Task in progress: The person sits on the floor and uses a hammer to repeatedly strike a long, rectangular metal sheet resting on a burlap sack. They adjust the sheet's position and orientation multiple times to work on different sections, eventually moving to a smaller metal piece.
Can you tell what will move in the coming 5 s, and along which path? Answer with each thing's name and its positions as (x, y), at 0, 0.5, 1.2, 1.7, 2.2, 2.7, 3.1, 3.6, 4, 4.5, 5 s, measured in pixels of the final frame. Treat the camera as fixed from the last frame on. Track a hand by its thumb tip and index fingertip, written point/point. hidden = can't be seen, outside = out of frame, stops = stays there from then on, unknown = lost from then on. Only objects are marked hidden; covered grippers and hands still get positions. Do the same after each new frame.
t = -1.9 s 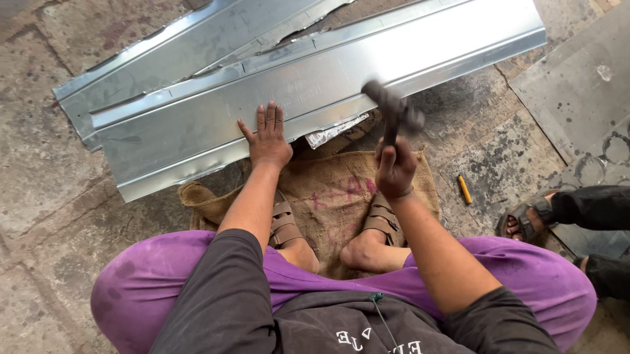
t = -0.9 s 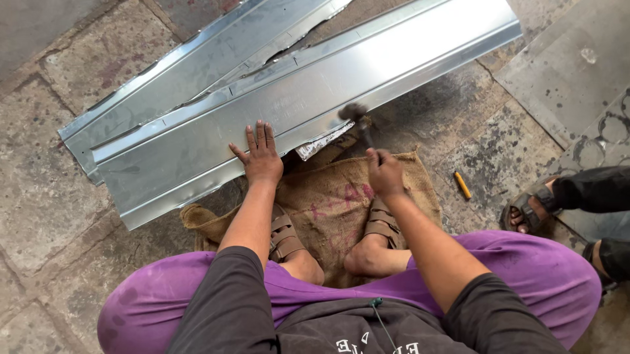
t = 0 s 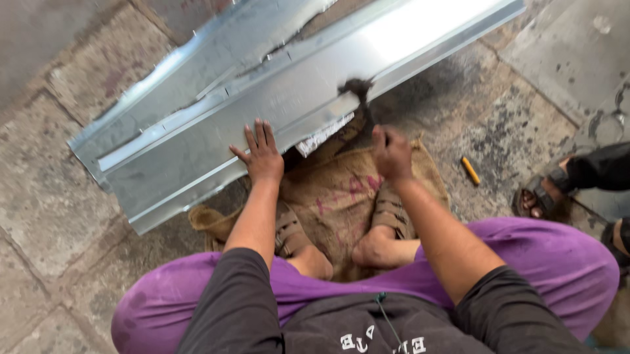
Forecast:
ball-peen hammer: (366, 110) (356, 123) (391, 115) (393, 105) (373, 109) (363, 114) (361, 114) (364, 109) (361, 106) (416, 126) (489, 105)
long ridged metal sheet: (305, 96) (307, 93) (292, 104) (284, 107) (265, 118) (258, 121) (256, 122) (248, 130) (242, 132) (240, 133) (247, 134)
left hand: (268, 151)/(265, 122) (268, 154)/(263, 124) (233, 167)/(238, 131) (266, 155)/(291, 124) (229, 174)/(262, 141) (286, 154)/(281, 127) (287, 127)/(298, 100) (298, 146)/(300, 98) (290, 152)/(300, 98) (294, 152)/(305, 99) (296, 152)/(301, 98)
right hand: (376, 129)/(376, 133) (368, 138)/(374, 147) (398, 129)/(405, 138) (401, 120)/(406, 130) (379, 124)/(383, 135) (369, 128)/(376, 135) (368, 130)/(375, 143) (371, 127)/(377, 138) (365, 119)/(374, 133) (378, 134)/(374, 134) (450, 123)/(427, 113)

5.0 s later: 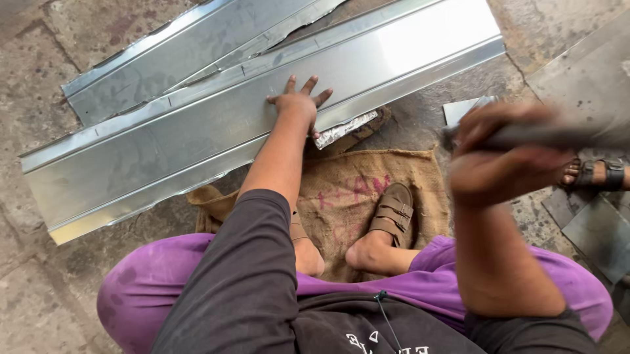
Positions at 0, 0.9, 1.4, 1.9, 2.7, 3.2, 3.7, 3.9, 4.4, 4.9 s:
ball-peen hammer: (561, 136) (378, 105) (376, 125) (375, 128) (418, 116) (357, 145) (415, 132) (387, 123) (421, 95) (415, 105)
left hand: (316, 142)/(331, 86) (315, 145)/(328, 89) (317, 146)/(329, 90) (317, 146)/(327, 91) (315, 145)/(327, 90) (316, 146)/(328, 90) (318, 145)/(328, 90) (317, 146)/(326, 92) (296, 145)/(325, 115) (271, 144)/(297, 122)
right hand: (512, 146)/(486, 131) (384, 135)/(382, 144) (388, 141)/(387, 147) (384, 141)/(383, 147) (409, 159)/(409, 145) (366, 159)/(365, 157) (408, 147)/(402, 144) (394, 142)/(395, 142) (424, 112)/(424, 123) (426, 118)/(425, 126)

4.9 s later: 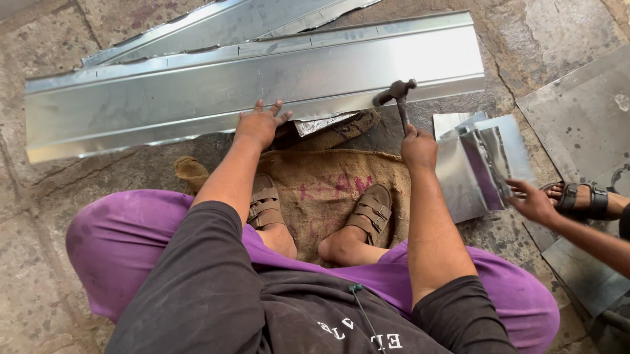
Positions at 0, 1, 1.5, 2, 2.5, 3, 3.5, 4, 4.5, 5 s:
ball-peen hammer: (403, 112) (414, 102) (409, 116) (409, 119) (404, 117) (417, 114) (417, 118) (421, 127) (425, 138) (415, 162)
long ridged metal sheet: (258, 88) (243, 102) (220, 100) (218, 102) (225, 103) (210, 101) (208, 98) (198, 106) (219, 71) (242, 55)
left hand: (264, 127)/(291, 111) (211, 149)/(244, 132) (294, 104)/(297, 90) (321, 97)/(360, 84) (315, 89)/(360, 83) (296, 97)/(340, 88) (299, 91)/(343, 82) (316, 107)/(348, 82) (328, 150)/(336, 137) (322, 147)/(326, 143)
right hand: (411, 124)/(410, 134) (426, 112)/(423, 125) (422, 124)/(420, 139) (421, 126)/(418, 146) (398, 132)/(399, 132) (410, 132)/(423, 122) (410, 136)/(425, 127) (414, 141)/(425, 136) (419, 151)/(434, 133) (415, 193)/(432, 163)

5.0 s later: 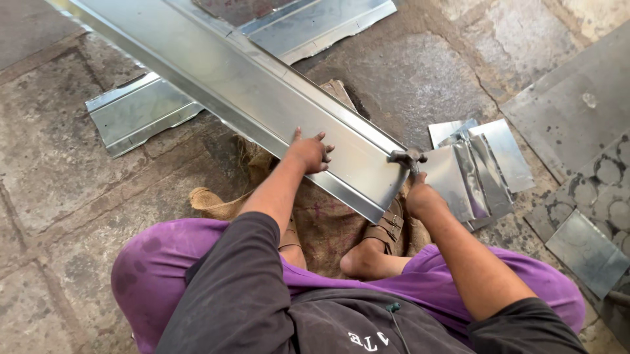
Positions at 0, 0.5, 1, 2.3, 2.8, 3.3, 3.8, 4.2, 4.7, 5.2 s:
ball-peen hammer: (413, 170) (412, 179) (410, 185) (365, 194) (362, 159) (382, 176) (378, 162) (493, 94) (425, 73) (328, 115)
long ridged metal sheet: (241, 87) (257, 91) (264, 84) (314, 76) (326, 88) (352, 105) stops
left hand: (325, 166)/(328, 162) (348, 196)/(332, 193) (342, 191)/(333, 192) (297, 149)/(268, 147) (295, 150)/(263, 137) (321, 159)/(289, 141) (319, 156)/(294, 149) (321, 155)/(295, 151) (322, 161)/(295, 151) (321, 161)/(296, 157)
right hand: (418, 199)/(429, 169) (409, 198)/(425, 179) (406, 202)/(423, 181) (381, 213)/(373, 197) (372, 182)/(372, 157) (375, 192)/(388, 182) (381, 179)/(384, 160) (427, 113)/(439, 101) (405, 93)/(407, 84) (342, 146)/(345, 137)

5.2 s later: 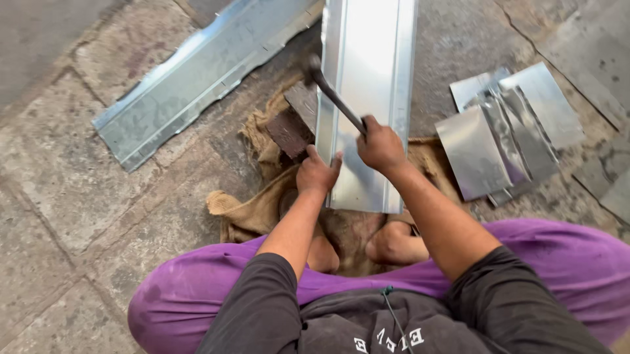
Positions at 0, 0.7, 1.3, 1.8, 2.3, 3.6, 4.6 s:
ball-peen hammer: (340, 103) (360, 71) (369, 80) (362, 91) (355, 89) (346, 92) (411, 138)
long ridged metal sheet: (366, 84) (366, 88) (365, 96) (364, 94) (367, 94) (368, 84) (350, 77)
left hand: (341, 154)/(314, 152) (343, 152)/(317, 152) (340, 153)/(314, 151) (338, 151)/(314, 152) (339, 151)/(314, 150) (340, 151)/(315, 151) (314, 159)/(315, 167)
right hand: (361, 136)/(363, 124) (375, 108)/(378, 99) (379, 122)/(381, 116) (376, 134)/(378, 128) (375, 130)/(378, 124) (374, 126)/(376, 113) (413, 145)/(417, 145)

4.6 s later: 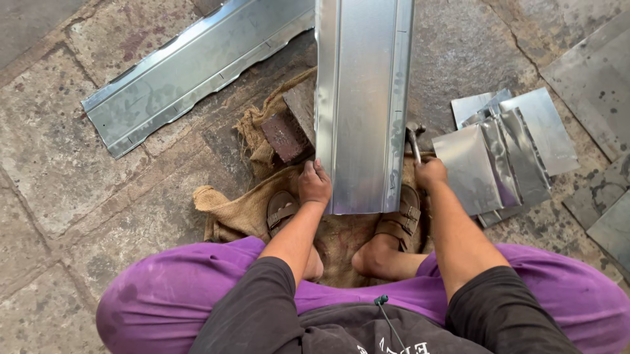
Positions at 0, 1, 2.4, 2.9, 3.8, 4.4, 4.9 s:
ball-peen hammer: (415, 149) (401, 135) (401, 135) (415, 145) (469, 33) (357, 47) (339, 88)
long ridged metal sheet: (362, 84) (333, 65) (335, 72) (351, 70) (365, 63) stops
left hand: (318, 161)/(317, 169) (316, 129)/(293, 117) (303, 65)/(286, 74) (313, 61)/(305, 74) (334, 59)/(318, 61) (334, 58)/(319, 63) (337, 61)/(325, 68)
right hand: (415, 156)/(418, 157) (376, 94)/(400, 78) (386, 70)/(393, 42) (421, 154)/(428, 148) (493, 80)/(501, 77) (384, 111)/(382, 115) (377, 129)/(382, 130)

